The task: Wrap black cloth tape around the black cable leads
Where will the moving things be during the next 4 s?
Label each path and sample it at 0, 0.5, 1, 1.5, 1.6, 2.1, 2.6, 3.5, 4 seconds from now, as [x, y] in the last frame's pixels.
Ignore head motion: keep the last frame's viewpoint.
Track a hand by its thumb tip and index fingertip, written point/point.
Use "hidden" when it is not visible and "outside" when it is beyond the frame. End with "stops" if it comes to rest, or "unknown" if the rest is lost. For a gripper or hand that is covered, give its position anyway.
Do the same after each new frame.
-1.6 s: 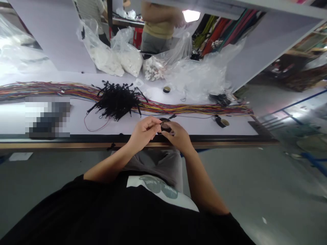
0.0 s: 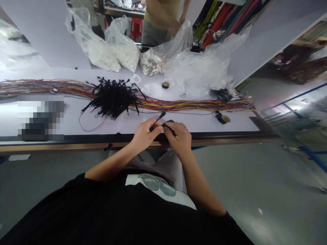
black cable lead with connector: [153, 125] [160, 124] [164, 124] [164, 131] [166, 130] [166, 126] [167, 129] [169, 126] [173, 127]
large black cloth tape roll: [168, 128] [167, 131] [167, 132] [163, 115] [154, 117] [167, 122] [156, 118] [163, 117] [159, 135]
left hand: [162, 128]/[160, 126] [159, 124]/[162, 124] [162, 125]/[160, 128] [167, 131]/[160, 132] [166, 128]/[161, 128] [162, 128]/[161, 129] [164, 121]/[162, 127] [163, 129]/[163, 128] [167, 152]/[164, 126]
right hand: [166, 126]/[160, 125] [165, 126]/[160, 130] [163, 127]/[161, 128] [168, 128]/[163, 119] [165, 133]/[162, 121] [167, 125]/[165, 125] [167, 126]/[167, 127] [167, 125]/[169, 127] [171, 123]/[173, 127]

